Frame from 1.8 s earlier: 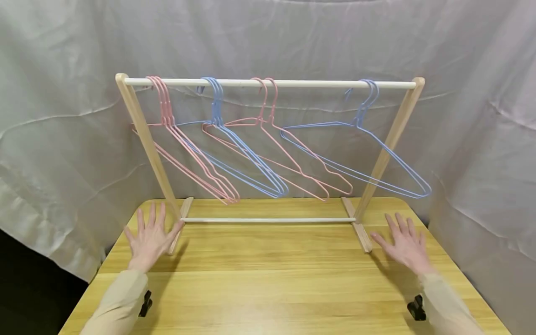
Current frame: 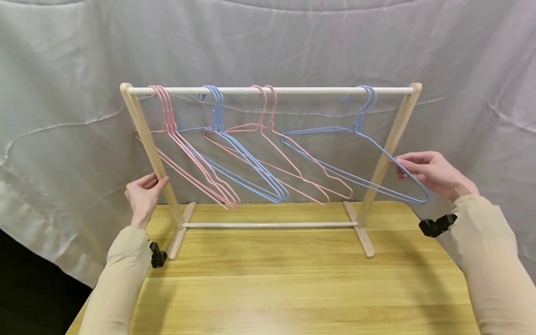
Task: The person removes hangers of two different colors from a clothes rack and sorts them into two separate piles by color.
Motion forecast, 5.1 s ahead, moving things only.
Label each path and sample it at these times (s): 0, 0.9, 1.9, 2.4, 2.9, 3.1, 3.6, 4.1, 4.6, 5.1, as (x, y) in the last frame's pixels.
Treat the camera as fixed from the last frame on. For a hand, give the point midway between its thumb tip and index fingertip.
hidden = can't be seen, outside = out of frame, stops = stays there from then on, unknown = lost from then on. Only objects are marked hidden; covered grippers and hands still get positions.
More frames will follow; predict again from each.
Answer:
blue wire hanger: (361, 154) (374, 149) (395, 152) (416, 163) (439, 175) (445, 181) (451, 195) (421, 220) (411, 238) (408, 249)
right hand: (399, 163) (406, 157) (431, 178) (441, 200) (452, 220) (455, 225) (460, 239) (440, 244) (431, 257) (429, 264)

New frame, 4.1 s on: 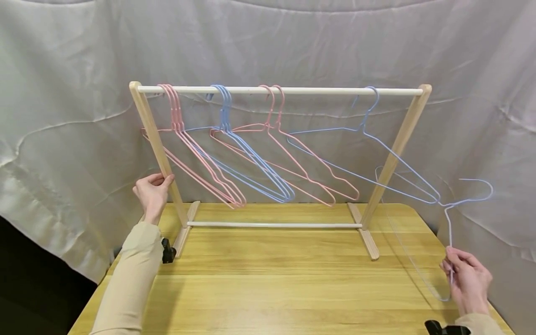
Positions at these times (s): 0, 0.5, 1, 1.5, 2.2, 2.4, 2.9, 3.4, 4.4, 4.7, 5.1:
blue wire hanger: (428, 223) (417, 242) (414, 253) (414, 257) (413, 262) stops
blue wire hanger: (364, 157) (364, 157) (364, 157) (364, 157) (364, 157) (364, 157) (363, 157) (364, 157) (376, 136) (383, 136) (393, 139)
right hand: (448, 248) (437, 260) (436, 268) (434, 275) (441, 223) (443, 191) (404, 168) (401, 168) (411, 158) (417, 161) (425, 171)

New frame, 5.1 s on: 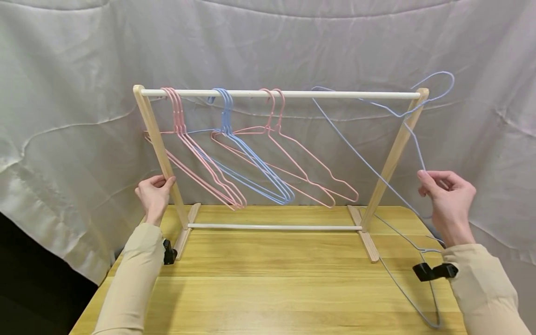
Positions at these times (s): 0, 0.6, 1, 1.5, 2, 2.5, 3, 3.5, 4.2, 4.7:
blue wire hanger: (391, 141) (407, 155) (417, 170) (436, 181) (450, 189) (456, 200) (442, 225) (423, 246) (415, 256) (412, 262)
right hand: (423, 173) (434, 197) (438, 212) (449, 229) (457, 237) (461, 245) (453, 262) (443, 274) (434, 279) (436, 279)

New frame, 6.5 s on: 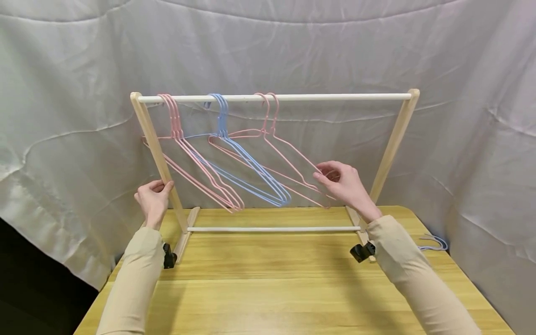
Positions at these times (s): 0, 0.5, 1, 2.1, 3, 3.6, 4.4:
pink wire hanger: (282, 158) (282, 158) (284, 157) (299, 147) (313, 164) (312, 182) (299, 205)
right hand: (317, 172) (318, 172) (322, 171) (340, 171) (358, 188) (354, 204) (342, 222)

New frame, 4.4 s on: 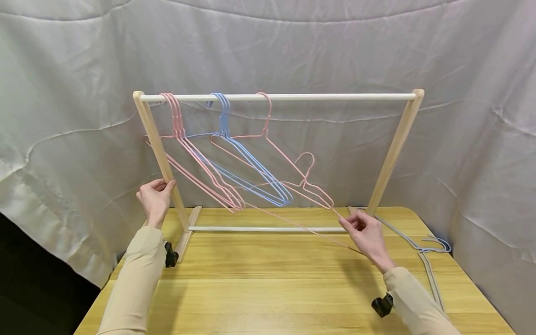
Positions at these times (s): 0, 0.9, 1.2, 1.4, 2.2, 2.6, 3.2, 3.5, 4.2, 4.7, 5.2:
pink wire hanger: (301, 205) (283, 233) (279, 243) (276, 248) (267, 274) (265, 284) stops
right hand: (344, 223) (332, 242) (328, 251) (325, 255) (315, 276) (314, 284) (315, 278) (321, 254) (335, 168) (310, 164) (299, 175)

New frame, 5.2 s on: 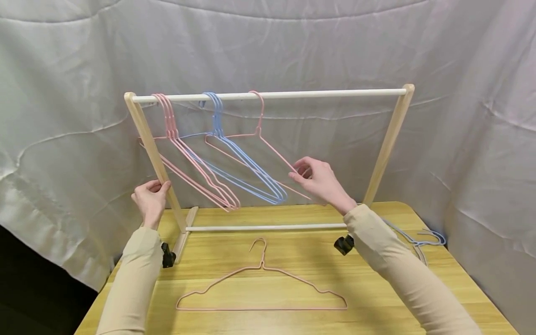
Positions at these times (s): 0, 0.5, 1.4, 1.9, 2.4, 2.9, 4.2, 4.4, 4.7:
pink wire hanger: (265, 159) (267, 160) (277, 153) (282, 168) (287, 186) (289, 202) (277, 241) (275, 246) (272, 257)
right hand: (293, 173) (296, 171) (307, 171) (313, 185) (318, 202) (321, 217) (314, 250) (313, 256) (309, 265)

